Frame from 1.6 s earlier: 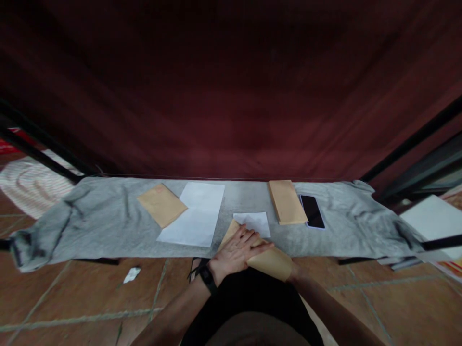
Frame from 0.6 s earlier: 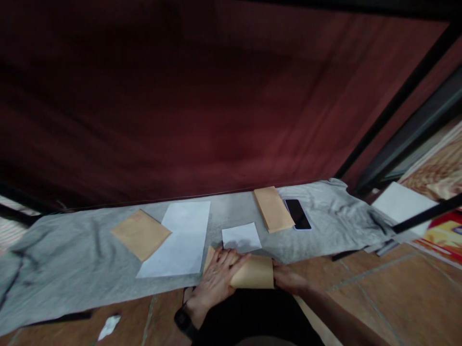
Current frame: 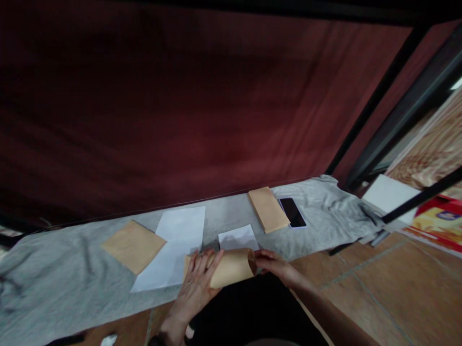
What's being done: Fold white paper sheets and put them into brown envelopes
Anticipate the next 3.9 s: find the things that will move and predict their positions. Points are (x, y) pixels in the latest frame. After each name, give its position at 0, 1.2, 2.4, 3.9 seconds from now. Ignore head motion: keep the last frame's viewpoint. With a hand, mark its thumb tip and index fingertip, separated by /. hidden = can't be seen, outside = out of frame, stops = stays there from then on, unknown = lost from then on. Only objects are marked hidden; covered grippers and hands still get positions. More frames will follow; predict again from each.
brown paper envelope: (220, 270) (188, 272) (187, 275) (216, 265)
left hand: (214, 280)/(223, 252) (188, 287)/(187, 254) (188, 287)/(187, 256) (214, 279)/(215, 247)
right hand: (255, 262)/(251, 259) (252, 241)/(251, 240) (250, 243)/(254, 244) (245, 248)/(243, 258)

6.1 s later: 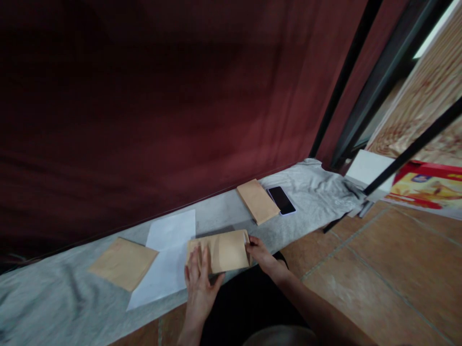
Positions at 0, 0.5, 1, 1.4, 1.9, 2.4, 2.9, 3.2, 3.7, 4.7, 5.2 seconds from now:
brown paper envelope: (219, 254) (218, 241) (228, 229) (225, 231) (229, 232) (228, 232) (230, 236) (230, 234) (230, 231) stops
left hand: (217, 272)/(205, 251) (243, 257)/(237, 254) (234, 253)/(227, 249) (228, 254)/(223, 247) (230, 256)/(226, 248) (239, 234)/(237, 220) (238, 219)/(233, 208) (238, 227)/(237, 214) (239, 242)/(240, 228) (235, 255)/(242, 252) (229, 256)/(241, 250)
right hand: (242, 246)/(242, 247) (243, 246)/(243, 242) (246, 244)/(247, 242) (248, 246)/(241, 240) (246, 256)/(236, 248) (244, 257)/(236, 250) (243, 256)/(235, 248) (244, 255)/(236, 248) (247, 249)/(240, 250) (241, 230)/(232, 228) (231, 223)/(225, 215)

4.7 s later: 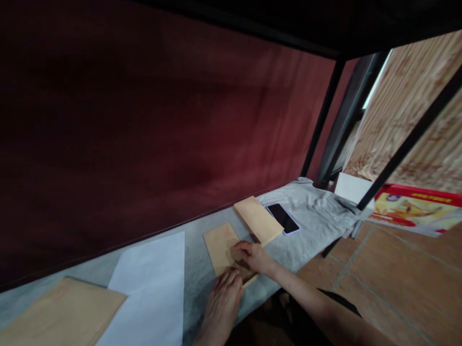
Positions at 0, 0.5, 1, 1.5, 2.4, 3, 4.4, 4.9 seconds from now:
left hand: (238, 290)/(245, 285) (230, 292)/(245, 283) (233, 290)/(239, 270) (230, 286)/(231, 261) (231, 241)/(232, 228) (231, 253)/(236, 238) (237, 285)/(235, 260) (228, 286)/(223, 261)
right hand: (242, 255)/(232, 253) (230, 247)/(223, 236) (229, 258)/(224, 242) (233, 264)/(227, 250) (236, 276)/(229, 258) (243, 257)/(237, 261) (240, 279)/(232, 259) (245, 278)/(236, 259)

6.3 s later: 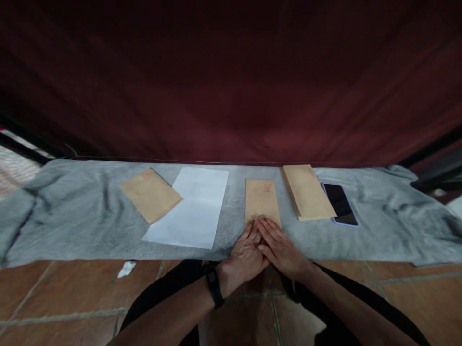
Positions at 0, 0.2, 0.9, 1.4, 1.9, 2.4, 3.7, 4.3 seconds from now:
brown paper envelope: (263, 211) (263, 212) (262, 209) (261, 208) (261, 203) (260, 203) (259, 203) (262, 206)
left hand: (273, 255)/(273, 229) (268, 252)/(273, 228) (260, 244)/(268, 225) (255, 236)/(257, 216) (255, 231)/(257, 212) (250, 226)/(258, 210) (272, 217)/(271, 203) (269, 251)/(271, 226)
right hand: (262, 245)/(259, 222) (261, 244)/(261, 222) (267, 241)/(265, 221) (271, 231)/(273, 211) (273, 207)/(270, 196) (254, 250)/(257, 226) (254, 255)/(260, 229) (270, 256)/(269, 229)

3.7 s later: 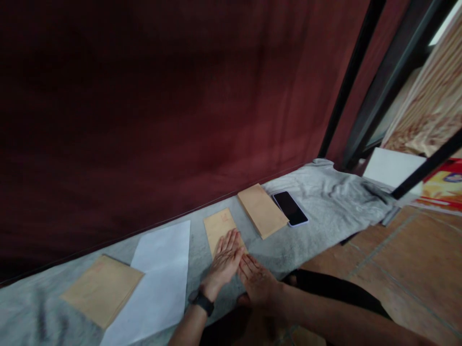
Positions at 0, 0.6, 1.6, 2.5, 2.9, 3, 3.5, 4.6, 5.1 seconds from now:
left hand: (240, 249)/(239, 234) (246, 289)/(238, 261) (252, 297)/(242, 267) (254, 300)/(238, 268) (249, 298)/(233, 268) (248, 297)/(233, 268) (256, 294)/(244, 264) (257, 293)/(245, 265) (251, 294)/(244, 268)
right hand: (236, 301)/(235, 268) (248, 295)/(240, 265) (243, 285)/(235, 260) (246, 296)/(236, 268) (248, 291)/(242, 263) (248, 286)/(242, 263) (238, 265)/(232, 249) (231, 246)/(229, 228) (236, 269)/(232, 245)

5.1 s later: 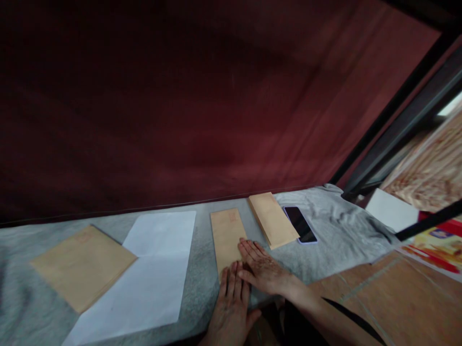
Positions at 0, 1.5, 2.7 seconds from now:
right hand: (240, 275)/(238, 247) (217, 263)/(214, 243) (235, 248)/(236, 230)

